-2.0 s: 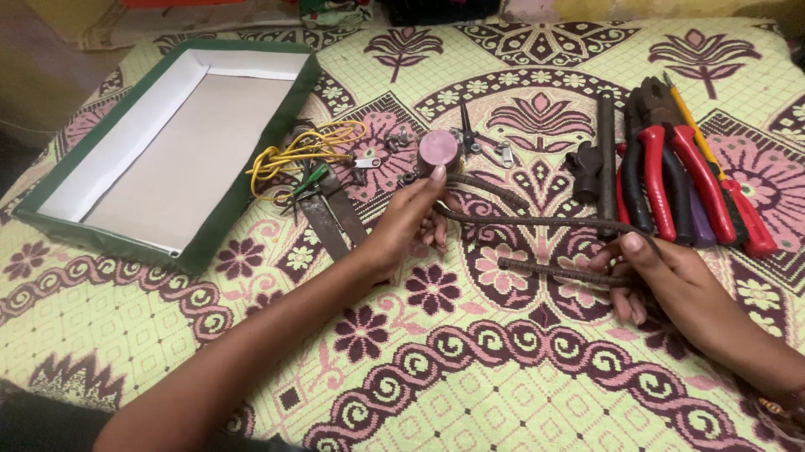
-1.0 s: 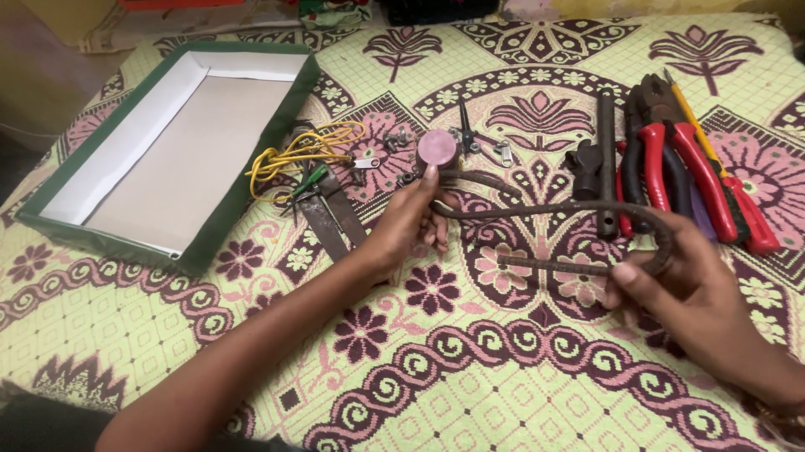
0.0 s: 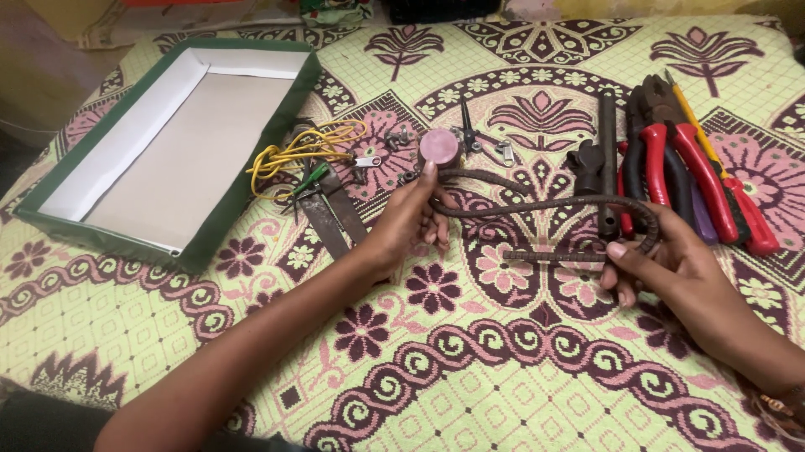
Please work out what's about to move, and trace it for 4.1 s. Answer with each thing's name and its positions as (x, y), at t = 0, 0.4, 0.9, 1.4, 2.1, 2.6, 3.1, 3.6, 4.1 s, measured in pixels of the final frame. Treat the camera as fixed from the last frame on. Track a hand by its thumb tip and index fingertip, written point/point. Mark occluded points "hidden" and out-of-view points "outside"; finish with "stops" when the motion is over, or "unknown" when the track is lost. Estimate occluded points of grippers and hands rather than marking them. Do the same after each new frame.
left hand: (425, 167)/(450, 212) (425, 168)/(447, 210) (430, 171)/(449, 210) (430, 169)/(449, 211) (435, 171)/(447, 210) (434, 171)/(447, 209) (440, 175)/(451, 211) stops
right hand: (617, 251)/(612, 216) (651, 217)/(606, 214) (652, 242)/(607, 230) (602, 273)/(605, 227) (633, 260)/(604, 223) (614, 270)/(603, 226) (612, 263)/(610, 213) (656, 250)/(608, 212) (662, 244)/(615, 208)

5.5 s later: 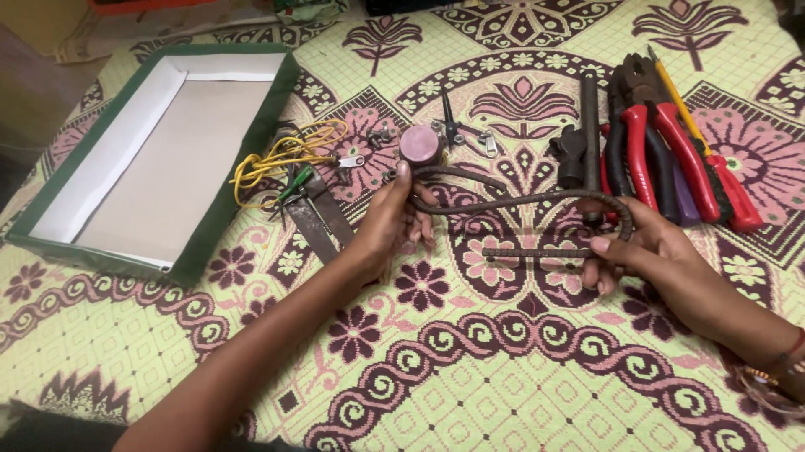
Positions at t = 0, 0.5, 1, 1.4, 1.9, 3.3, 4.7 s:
S-shaped bent metal rod: (518, 201) (520, 202) (519, 199) (514, 204) (503, 220) (509, 238) (510, 227)
left hand: (400, 167)/(429, 209) (409, 177)/(428, 210) (406, 173)/(432, 202) (394, 164)/(429, 193) (404, 176)/(418, 195) (417, 175)/(432, 185) (422, 176)/(435, 189)
right hand: (598, 242)/(583, 209) (600, 238)/(584, 214) (612, 224)/(586, 204) (609, 235)/(568, 240) (601, 249)/(574, 248) (577, 298)/(591, 199) (584, 273)/(596, 183)

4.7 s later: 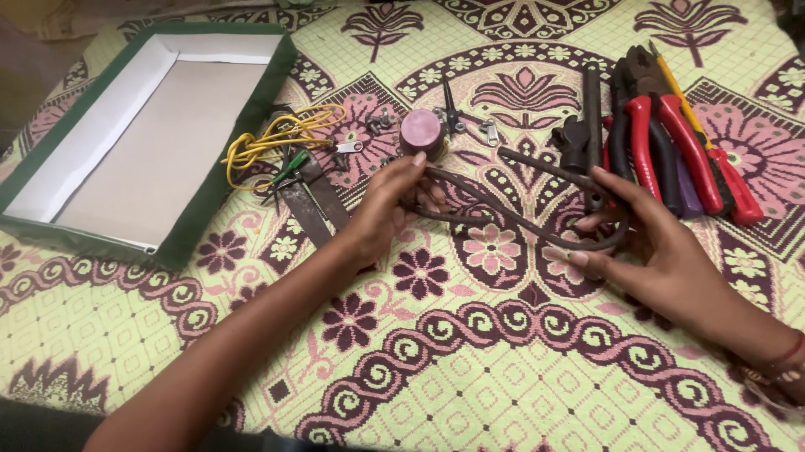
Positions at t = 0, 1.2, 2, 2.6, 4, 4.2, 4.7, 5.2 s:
S-shaped bent metal rod: (511, 216) (506, 218) (498, 255) (542, 226) (592, 165) (564, 166) (530, 193) (518, 235)
left hand: (423, 162)/(436, 177) (406, 150)/(442, 179) (446, 172)/(455, 200) (407, 145)/(453, 201) (418, 150)/(463, 203) (425, 156)/(450, 195) (432, 168)/(450, 184) (450, 183)/(465, 185)
right hand: (585, 263)/(598, 174) (596, 261)/(572, 194) (596, 304)/(583, 250) (648, 164)/(605, 169) (687, 147)/(662, 134) (673, 164)/(644, 164) (665, 154)/(601, 175) (583, 247)/(579, 180)

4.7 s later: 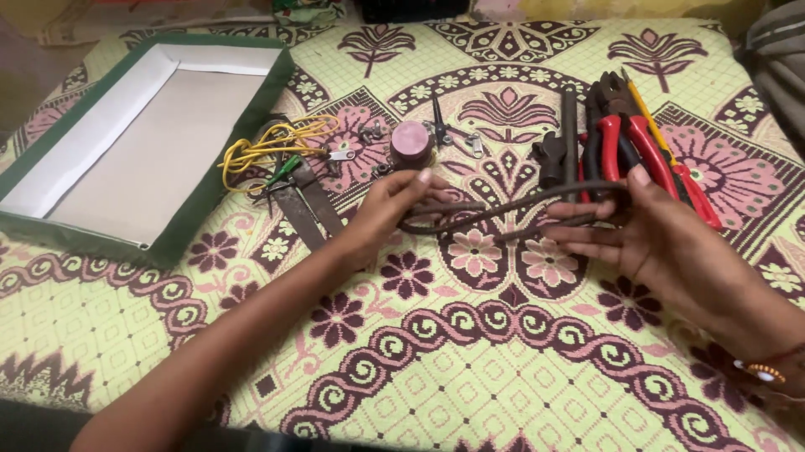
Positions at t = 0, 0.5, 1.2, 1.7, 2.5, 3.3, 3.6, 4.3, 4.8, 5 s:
S-shaped bent metal rod: (513, 206) (502, 245) (507, 229) (552, 168) (561, 159) (489, 207) (482, 196) (494, 172) stops
left hand: (422, 180)/(439, 196) (440, 194)/(453, 198) (431, 178)/(442, 176) (476, 169)/(485, 135) (477, 166)/(447, 153) (457, 178)/(442, 168) (451, 177)/(457, 155) (472, 169)/(477, 147) (477, 167)/(474, 160) (474, 167)/(475, 154)
right hand: (632, 174)/(577, 191) (560, 256)/(557, 196) (554, 275)/(547, 220) (577, 219)/(601, 179) (579, 205)/(610, 168) (489, 286)/(519, 216) (490, 286)/(505, 238) (526, 259)/(517, 229) (510, 256)/(516, 239) (512, 250)/(512, 233)

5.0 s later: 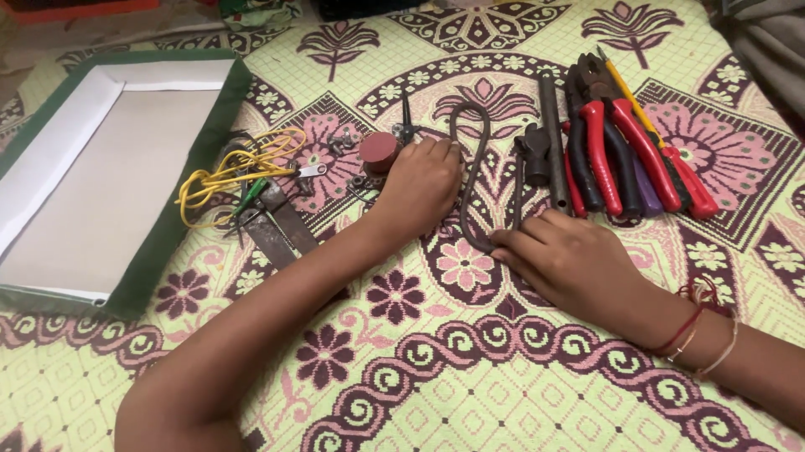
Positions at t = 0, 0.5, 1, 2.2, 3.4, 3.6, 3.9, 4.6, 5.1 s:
S-shaped bent metal rod: (473, 180) (475, 180) (475, 177) (465, 192) (469, 172) (469, 174) (467, 175) (462, 175) (434, 141)
left hand: (452, 170)/(452, 155) (453, 172)/(452, 151) (453, 169)/(452, 151) (440, 171)/(453, 124) (447, 171)/(452, 149) (447, 172)/(451, 151) (446, 173)/(452, 147) (448, 172)/(447, 160) (415, 180)/(421, 134)
right hand: (500, 260)/(498, 240) (498, 260)/(494, 214) (516, 262)/(488, 240) (510, 279)/(472, 254) (504, 249)/(503, 225) (512, 253)/(501, 227) (513, 255)/(501, 229) (503, 246)/(503, 216) (496, 264)/(463, 235)

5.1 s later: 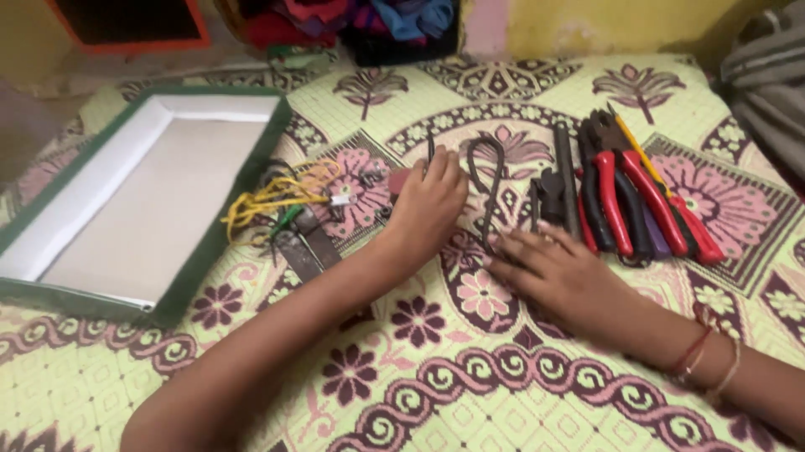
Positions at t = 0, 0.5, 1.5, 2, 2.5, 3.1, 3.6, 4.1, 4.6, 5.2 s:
dark cylindrical magnet with pink top: (399, 183) (415, 185) (388, 191) (391, 203) (392, 203) stops
left hand: (446, 209)/(456, 168) (399, 211)/(404, 163) (381, 210)/(377, 175) (379, 200)/(374, 198) (377, 200)/(374, 195) (390, 217)/(378, 199) (402, 239)/(385, 188) stops
right hand: (522, 293)/(492, 262) (453, 277)/(428, 259) (440, 217)/(440, 203) (443, 211)/(440, 205) (449, 213)/(442, 204) (455, 201)/(445, 194) (449, 210)/(439, 205) (447, 215)/(433, 209) (433, 251)/(425, 239) (429, 229)/(424, 193)

